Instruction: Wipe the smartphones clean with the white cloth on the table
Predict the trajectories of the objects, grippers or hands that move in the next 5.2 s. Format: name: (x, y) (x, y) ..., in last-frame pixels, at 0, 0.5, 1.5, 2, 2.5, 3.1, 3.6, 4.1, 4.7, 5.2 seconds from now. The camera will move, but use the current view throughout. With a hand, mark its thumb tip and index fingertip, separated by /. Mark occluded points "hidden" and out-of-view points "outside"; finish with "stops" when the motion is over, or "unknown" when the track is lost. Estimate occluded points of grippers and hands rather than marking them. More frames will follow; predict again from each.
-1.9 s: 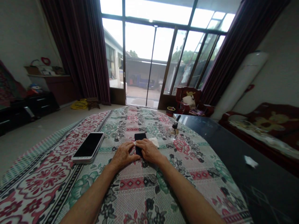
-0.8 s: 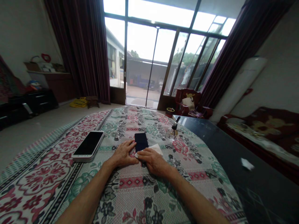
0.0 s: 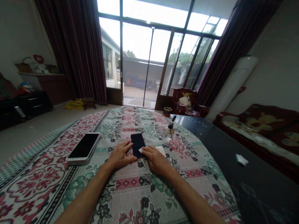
small white cloth: (141, 150) (141, 144) (143, 140) (137, 145) (136, 135) (136, 142) (132, 139) (133, 134) (134, 133) (138, 133)
right hand: (148, 157)/(140, 152) (147, 153)/(140, 147) (146, 147)/(142, 142) (142, 152)/(137, 148) (139, 140)/(135, 139) (142, 150)/(135, 145) (136, 144)/(131, 143) (137, 138)/(132, 137) (139, 136)/(133, 135) (141, 137)/(136, 136)

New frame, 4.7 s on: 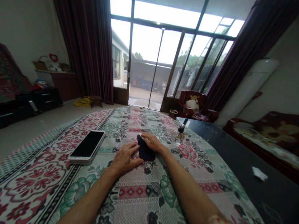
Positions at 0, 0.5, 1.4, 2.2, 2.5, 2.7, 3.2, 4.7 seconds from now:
small white cloth: (141, 134) (145, 134) (139, 136) (143, 144) (144, 152) (144, 156) (144, 157) (143, 154)
left hand: (141, 160)/(141, 148) (141, 160)/(142, 148) (142, 160)/(142, 148) (142, 160)/(141, 148) (142, 161)/(140, 146) (141, 161)/(141, 147) (139, 154)/(141, 145) (139, 149)/(141, 145)
right hand: (146, 138)/(140, 137) (148, 139)/(142, 137) (144, 142)/(139, 139) (150, 152)/(142, 146) (153, 162)/(143, 154) (155, 166)/(145, 158) (155, 166)/(144, 160) (151, 163)/(142, 157)

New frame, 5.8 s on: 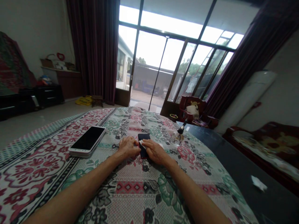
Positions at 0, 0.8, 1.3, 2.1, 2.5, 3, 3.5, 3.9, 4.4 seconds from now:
small white cloth: (141, 142) (140, 133) (142, 135) (143, 137) (137, 137) (135, 136) (134, 145) (138, 138) (134, 145)
dark blue smartphone: (144, 144) (146, 147) (148, 151) (142, 152) (141, 153) (140, 153) stops
left hand: (138, 148)/(138, 146) (141, 149)/(139, 144) (144, 160)/(141, 145) (134, 165)/(137, 142) (134, 169)/(137, 141) (135, 168)/(136, 140) (134, 168)/(136, 141) (135, 168)/(136, 140) (135, 168)/(135, 139)
right hand: (147, 148)/(140, 146) (144, 137)/(139, 139) (146, 139)/(141, 139) (147, 142)/(142, 141) (142, 143)/(136, 139) (139, 142)/(135, 139) (139, 149)/(137, 154) (141, 142)/(137, 142) (138, 149)/(136, 153)

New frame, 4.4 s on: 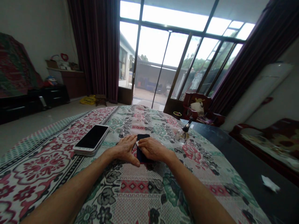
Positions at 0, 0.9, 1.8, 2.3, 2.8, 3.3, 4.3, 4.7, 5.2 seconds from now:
small white cloth: (137, 143) (140, 140) (140, 135) (140, 140) (139, 154) (141, 145) (138, 152) (145, 147) (144, 145)
dark blue smartphone: (143, 150) (143, 149) (144, 150) (143, 149) (144, 143) (143, 147) (145, 144) (143, 149) (144, 148)
right hand: (142, 148)/(140, 152) (144, 146)/(138, 145) (144, 140)/(140, 141) (146, 148)/(139, 144) (148, 164)/(138, 163) (147, 154)/(139, 149) (146, 160)/(138, 159) (150, 155)/(143, 152) (150, 151)/(143, 149)

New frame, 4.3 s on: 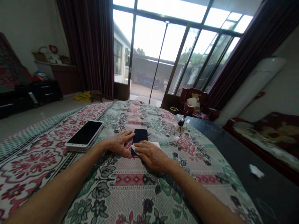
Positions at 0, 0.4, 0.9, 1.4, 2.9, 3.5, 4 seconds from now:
small white cloth: (133, 147) (140, 141) (140, 140) (142, 130) (137, 144) (137, 144) (137, 137)
right hand: (141, 154)/(133, 153) (145, 149)/(138, 146) (145, 146)/(138, 143) (145, 134)/(140, 133) (143, 148)/(137, 148) (144, 148)/(138, 150) (144, 142)/(137, 142)

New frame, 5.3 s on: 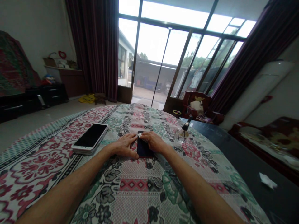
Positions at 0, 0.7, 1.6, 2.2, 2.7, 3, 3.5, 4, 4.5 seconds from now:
small white cloth: (140, 134) (140, 149) (140, 153) (140, 154) (140, 155) (140, 155) (140, 156) stops
dark blue smartphone: (144, 147) (145, 140) stops
left hand: (137, 158)/(139, 136) (137, 159)/(139, 137) (134, 154)/(138, 138) (137, 147)/(139, 138) stops
right hand: (147, 141)/(139, 140) (149, 157)/(139, 155) (150, 159)/(139, 161) (149, 160)/(141, 161) (146, 158)/(139, 156) (145, 159)/(139, 157) (145, 159)/(140, 160) (147, 159)/(141, 161) (145, 158)/(140, 161)

